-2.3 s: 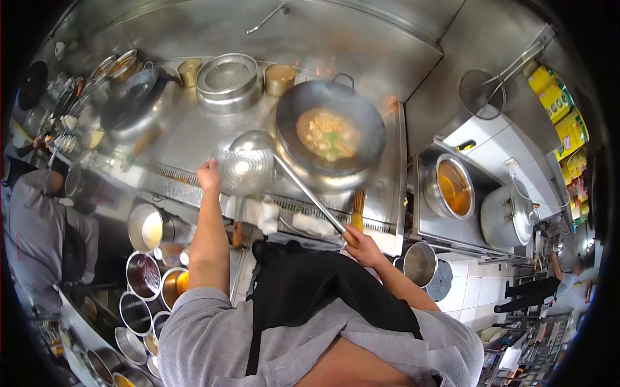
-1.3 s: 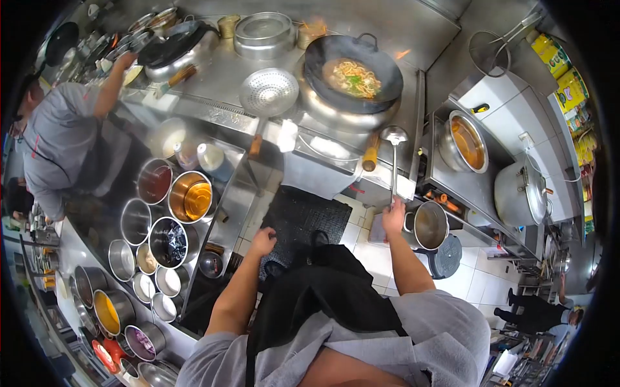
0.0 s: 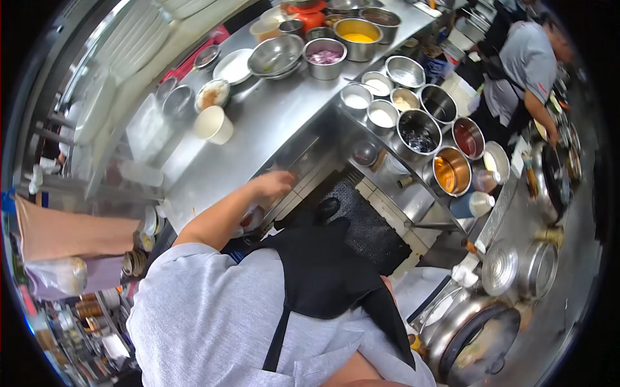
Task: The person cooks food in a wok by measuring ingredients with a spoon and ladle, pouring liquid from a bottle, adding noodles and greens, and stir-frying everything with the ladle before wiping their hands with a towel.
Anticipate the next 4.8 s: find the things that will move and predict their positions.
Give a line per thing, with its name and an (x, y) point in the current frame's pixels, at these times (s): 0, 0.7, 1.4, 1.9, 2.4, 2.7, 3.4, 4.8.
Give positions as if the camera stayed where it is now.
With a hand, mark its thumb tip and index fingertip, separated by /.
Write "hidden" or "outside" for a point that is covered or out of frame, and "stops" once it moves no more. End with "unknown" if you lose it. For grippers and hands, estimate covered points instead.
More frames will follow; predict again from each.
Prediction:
white paper bowl: (213, 126) (213, 126) (223, 152) stops
steel bowl of rice with orange topping: (212, 96) (212, 96) (212, 96) (212, 96) (210, 113) stops
left hand: (290, 191)/(294, 181) (194, 106)/(198, 102) (206, 140)/(207, 139) (203, 113)/(206, 113) (196, 128)/(196, 134) (217, 73)/(217, 79) (360, 194)/(354, 188) (353, 255)/(357, 251)
right hand: (377, 277)/(376, 273) (368, 221)/(370, 216) (344, 172)/(345, 168) (350, 184)/(351, 182) (357, 193)/(358, 190) (370, 226)/(372, 224) (306, 313)/(311, 311) (283, 325)/(287, 323)

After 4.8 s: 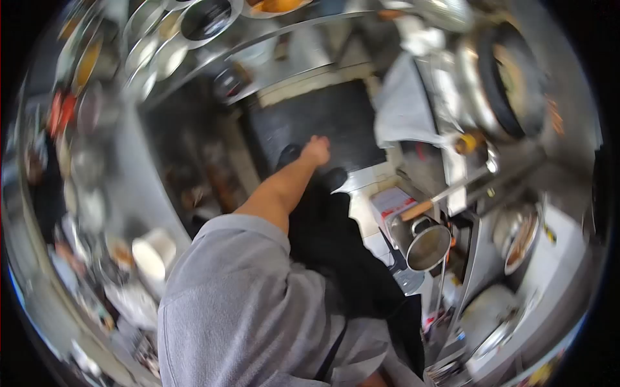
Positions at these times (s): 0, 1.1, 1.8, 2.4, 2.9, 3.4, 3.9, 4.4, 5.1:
blue towel: hidden (224, 236) (222, 267) (182, 342) hidden (294, 237) (308, 193) (349, 177) (363, 190)
left hand: (324, 152)/(322, 145) (224, 235)/(220, 242) (210, 277)/(202, 273) unknown
right hand: (364, 264)/(365, 258) (376, 207)/(375, 200) (364, 181)/(355, 172) (320, 217)/(301, 200) (355, 223)/(361, 172) (406, 298)/(392, 290) (327, 190)/(332, 190) (366, 198)/(367, 186) (381, 200)/(388, 196)

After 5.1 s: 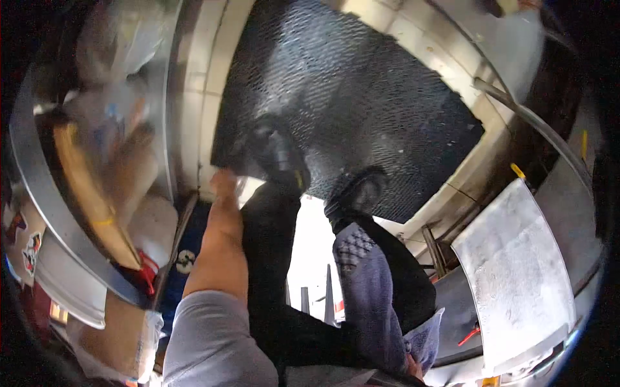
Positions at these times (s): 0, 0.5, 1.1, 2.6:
blue towel: (376, 300) (404, 355) (445, 346) outside
small black rectangular device: (220, 194) (207, 203) outside outside
left hand: (230, 173)/(228, 174) (202, 191)/(197, 188) outside outside
right hand: (396, 364)/(401, 351) (399, 379)/(404, 368) (449, 357)/(466, 347) outside

